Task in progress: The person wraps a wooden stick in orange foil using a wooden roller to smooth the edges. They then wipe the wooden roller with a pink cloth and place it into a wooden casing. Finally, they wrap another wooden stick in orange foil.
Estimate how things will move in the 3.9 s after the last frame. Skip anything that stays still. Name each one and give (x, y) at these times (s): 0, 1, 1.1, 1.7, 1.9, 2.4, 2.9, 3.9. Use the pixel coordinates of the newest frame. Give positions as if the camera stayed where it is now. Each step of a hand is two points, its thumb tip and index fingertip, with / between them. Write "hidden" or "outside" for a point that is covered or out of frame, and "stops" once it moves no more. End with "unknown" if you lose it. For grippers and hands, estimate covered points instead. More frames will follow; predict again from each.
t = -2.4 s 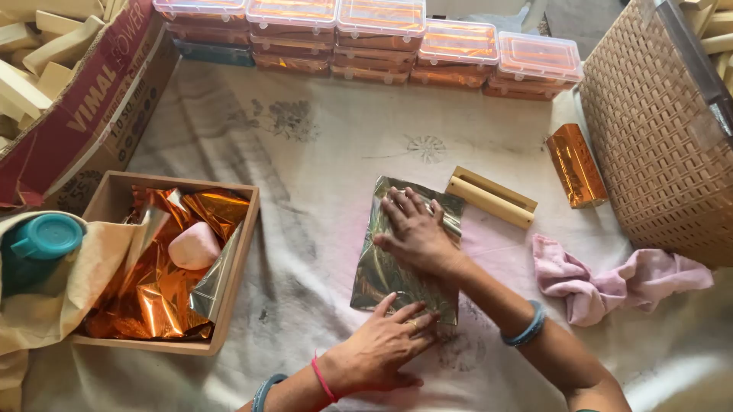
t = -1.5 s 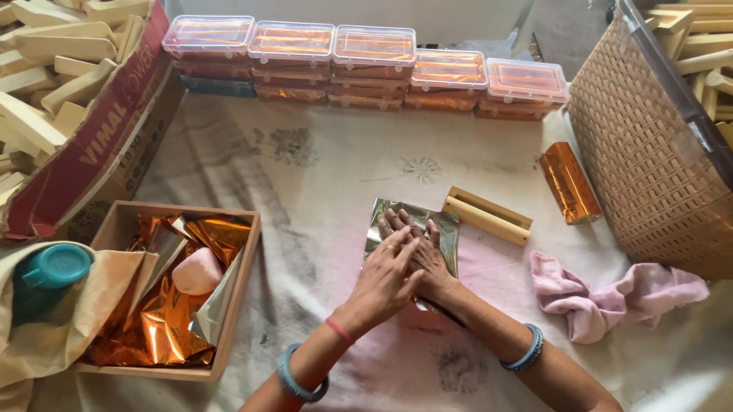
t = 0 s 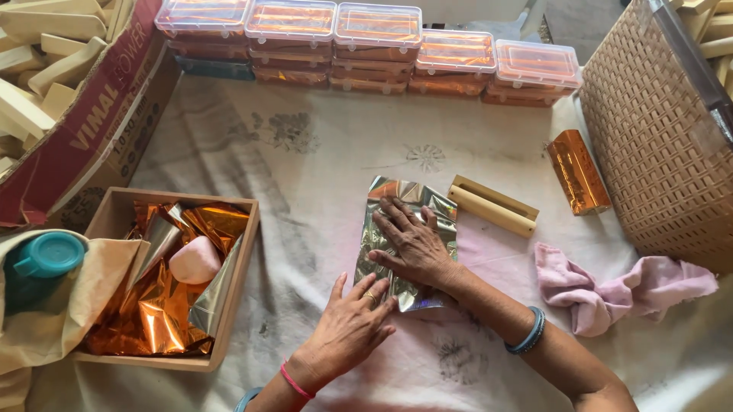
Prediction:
left hand: (392, 329)/(393, 299) (428, 222)/(432, 216) (426, 220)/(429, 214) (423, 226)/(423, 219) (414, 218)/(413, 211) (418, 222)/(422, 212) (437, 250)/(425, 209) (418, 251)/(428, 213)
right hand: (369, 256)/(378, 213) (386, 244)/(382, 210) (387, 245)/(382, 211) (385, 258)/(381, 231) (381, 261)/(382, 229) (387, 309)/(380, 262) (410, 357)/(393, 327) (482, 217)/(486, 192)

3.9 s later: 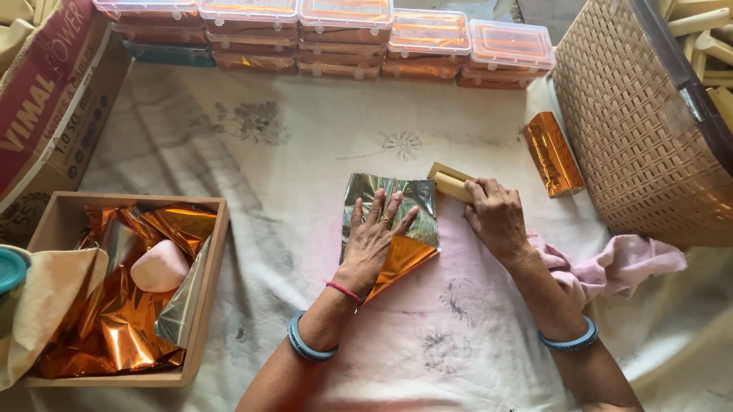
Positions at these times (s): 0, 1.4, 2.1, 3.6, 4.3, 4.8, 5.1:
orange and silver foil sheet: (392, 232) (390, 233) (390, 234) (390, 236) (388, 242) (379, 237) (380, 243)
rounded wooden casing half: (467, 192) (463, 182) (461, 185) (464, 186) (392, 195) (395, 194) (395, 201)
grooved wooden casing half: (458, 176) (450, 188) (445, 191) hidden hidden (387, 210) (382, 214)
left hand: (402, 245)/(413, 206) (388, 243)/(416, 207) (384, 236)/(417, 208) (392, 245)/(417, 208) (396, 248)/(406, 209) (405, 272)/(413, 237) (418, 300)/(415, 257)
right hand: (467, 208)/(470, 182) (453, 188)/(461, 163) (450, 193)/(458, 159) (458, 195)/(461, 165) (394, 207)/(383, 178) (396, 206)/(388, 177) (396, 216)/(389, 185)

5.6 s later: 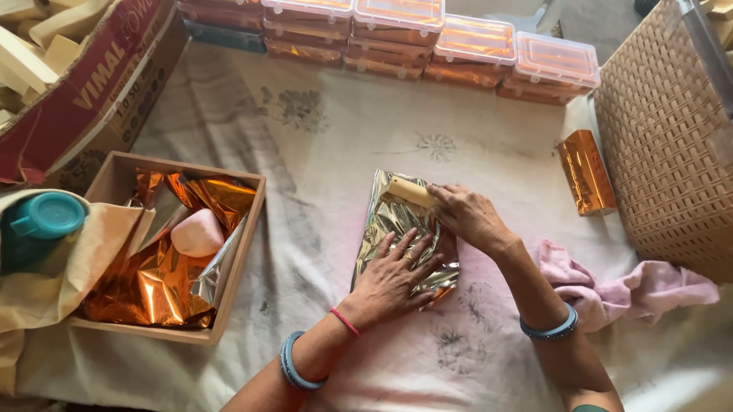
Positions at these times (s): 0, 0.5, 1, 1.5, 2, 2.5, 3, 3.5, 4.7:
orange and silver foil sheet: (407, 237) (407, 238) (405, 237) (405, 238) (409, 236) (410, 237) (407, 240) (400, 242) (430, 232)
rounded wooden casing half: (423, 197) (424, 199) (408, 215) (409, 214) (414, 215) (414, 215) (414, 215) hidden hidden
left hand: (435, 296)/(439, 256) (433, 297)/(445, 256) (437, 295)/(448, 251) (437, 294)/(444, 255) (432, 292)/(437, 254) (435, 295)/(439, 255) (431, 296)/(439, 255) (431, 295)/(437, 260) (398, 227)/(401, 209)
right hand: (432, 209)/(431, 185) (434, 213)/(431, 185) (421, 225)/(411, 199) (419, 226)/(408, 200) (455, 191)/(450, 172) (434, 192)/(439, 165) (423, 202)/(418, 191) (418, 228)/(411, 218) (444, 211)/(445, 201)

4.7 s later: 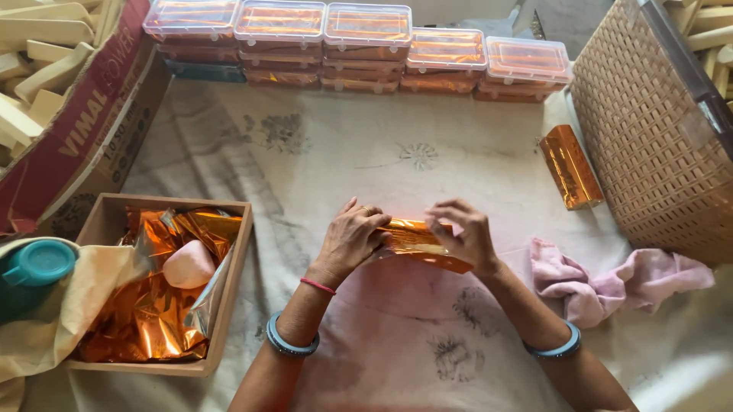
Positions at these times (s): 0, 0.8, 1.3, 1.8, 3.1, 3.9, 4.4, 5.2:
orange and silver foil sheet: (417, 243) (415, 240) (407, 247) (404, 243) (405, 221) stops
left hand: (385, 241)/(387, 223) (394, 237)/(386, 210) (397, 278)/(398, 268) (384, 218)/(385, 200) (378, 225)/(375, 205) (379, 230)/(374, 213) (382, 230)/(380, 209) (384, 234)/(380, 213)
right hand: (429, 221)/(429, 211) (428, 241)/(423, 219) (428, 233)/(430, 208) (424, 231)/(430, 205) (436, 228)/(439, 211) (432, 237)/(430, 215) (437, 222)/(433, 205) (434, 226)/(437, 213)

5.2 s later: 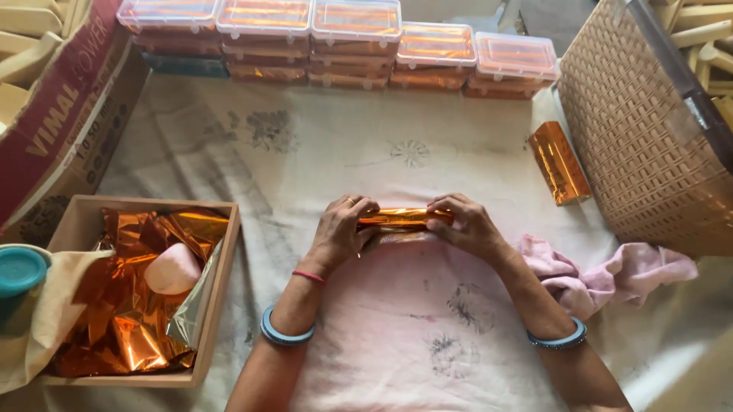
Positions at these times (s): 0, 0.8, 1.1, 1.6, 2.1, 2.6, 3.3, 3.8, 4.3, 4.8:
orange and silver foil sheet: (403, 222) (400, 229) (401, 235) (402, 242) (401, 246) (424, 231) (535, 162) (542, 158) (545, 156) (553, 164)
left hand: (377, 232)/(373, 211) (378, 241)/(376, 220) (381, 247)/(376, 222) (381, 247)/(377, 234) (380, 260)/(377, 240) (397, 246)/(391, 216) (393, 241)/(394, 213) (392, 240)/(394, 213) (440, 271)/(442, 240) (451, 294)/(463, 264)
right hand: (429, 224)/(431, 210) (428, 232)/(423, 217) (424, 244)/(420, 224) (425, 256)/(427, 234) (428, 258)/(420, 239) (448, 251)/(451, 229) (529, 185)/(549, 177) (541, 183)/(556, 178) (541, 187)/(560, 168) (556, 210)/(565, 199)

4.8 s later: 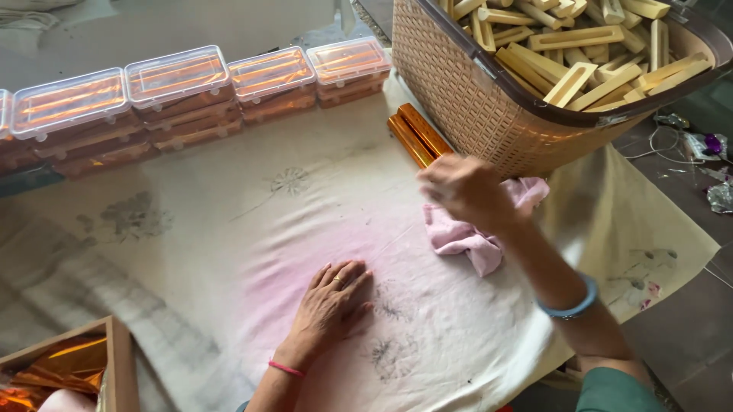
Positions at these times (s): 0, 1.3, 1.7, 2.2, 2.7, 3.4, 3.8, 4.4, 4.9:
grooved wooden casing half: hidden hidden hidden hidden hidden (332, 263) (338, 295) (322, 293) (323, 292)
grooved wooden casing half: hidden hidden hidden hidden hidden (346, 270) (370, 254) (368, 231) (368, 231)
left hand: (367, 305)/(367, 271) (366, 310)/(365, 275) (364, 305)/(364, 272) (362, 303)/(363, 269) (363, 294)/(364, 265) (316, 267)/(334, 244) (347, 275)/(325, 241) (303, 256)/(333, 263) (306, 258)/(327, 249)
right hand: (419, 191)/(422, 178) (596, 30)/outside (560, 41)/(569, 16) (574, 65)/(580, 21) (567, 80)/(566, 63) (335, 252)/(336, 249) (363, 223)/(356, 220) (436, 206)/(444, 179) (443, 244)/(455, 192)

